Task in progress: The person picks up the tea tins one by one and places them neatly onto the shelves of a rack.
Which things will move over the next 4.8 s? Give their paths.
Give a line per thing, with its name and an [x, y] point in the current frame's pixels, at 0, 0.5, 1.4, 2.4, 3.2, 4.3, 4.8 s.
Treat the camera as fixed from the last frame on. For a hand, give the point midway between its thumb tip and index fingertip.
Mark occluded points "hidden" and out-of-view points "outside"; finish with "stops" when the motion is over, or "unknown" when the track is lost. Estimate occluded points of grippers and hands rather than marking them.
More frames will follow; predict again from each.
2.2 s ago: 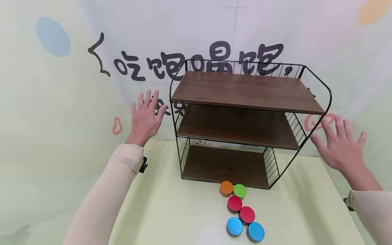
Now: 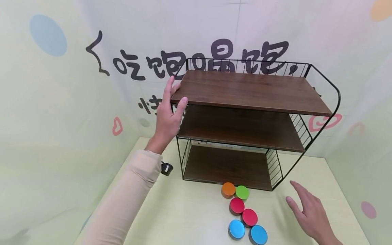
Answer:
blue round tea tin: [258, 235] [258, 235] [258, 235] [257, 235] [260, 234] [264, 221] [265, 211]
right hand: [283, 188] [259, 206] [248, 230] [248, 240] [249, 237] [253, 221] [254, 212]

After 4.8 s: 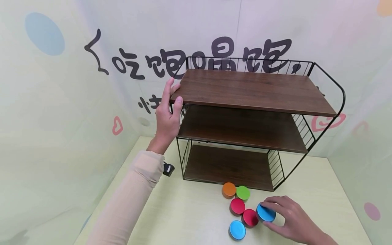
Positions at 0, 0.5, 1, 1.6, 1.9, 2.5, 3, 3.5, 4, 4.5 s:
blue round tea tin: [266, 213] [269, 200] [272, 190] [276, 181] [277, 177] [281, 169] [292, 152] [303, 137] [312, 124] [322, 112]
right hand: [255, 213] [259, 201] [262, 192] [267, 183] [268, 179] [272, 171] [283, 155] [295, 139] [305, 126] [316, 111]

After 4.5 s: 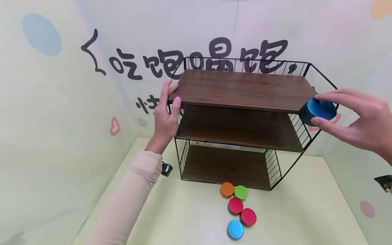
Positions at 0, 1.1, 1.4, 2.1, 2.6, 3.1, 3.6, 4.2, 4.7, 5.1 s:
blue round tea tin: [318, 112] [322, 97] stops
right hand: [312, 111] [313, 91] [313, 92] [325, 91] [334, 106] [329, 121] [311, 139] [293, 154] [279, 168] [267, 178]

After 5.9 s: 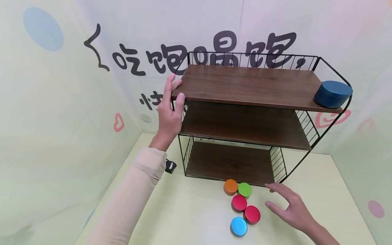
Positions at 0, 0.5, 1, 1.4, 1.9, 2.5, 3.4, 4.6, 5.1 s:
red round tea tin: [252, 215] [252, 215] [252, 215] [252, 215] [253, 215] [253, 215] [255, 212] [257, 204] [258, 201]
right hand: [260, 194] [253, 201] [249, 206] [246, 210] [243, 214] [243, 215] [246, 213] [248, 204] [249, 202]

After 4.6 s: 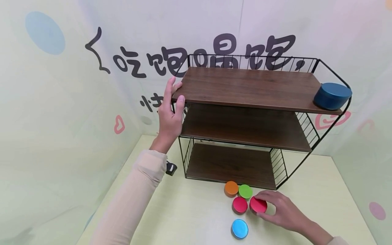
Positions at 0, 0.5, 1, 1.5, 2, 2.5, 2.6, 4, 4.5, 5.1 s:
red round tea tin: [258, 206] [258, 203] [259, 201] [259, 196] [261, 192] [264, 186] [264, 185] [278, 162] [282, 156] [286, 147]
right hand: [249, 206] [250, 204] [251, 202] [252, 199] [253, 195] [257, 189] [257, 189] [271, 167] [276, 160] [280, 151]

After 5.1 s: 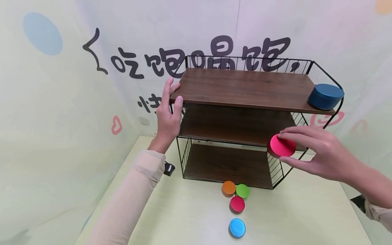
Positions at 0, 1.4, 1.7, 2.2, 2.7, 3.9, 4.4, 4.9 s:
red round tea tin: [282, 146] [292, 118] [290, 113] [293, 102] [294, 98] [296, 93] stops
right hand: [276, 150] [287, 121] [287, 116] [288, 105] [286, 99] [290, 91] [297, 86] [305, 97]

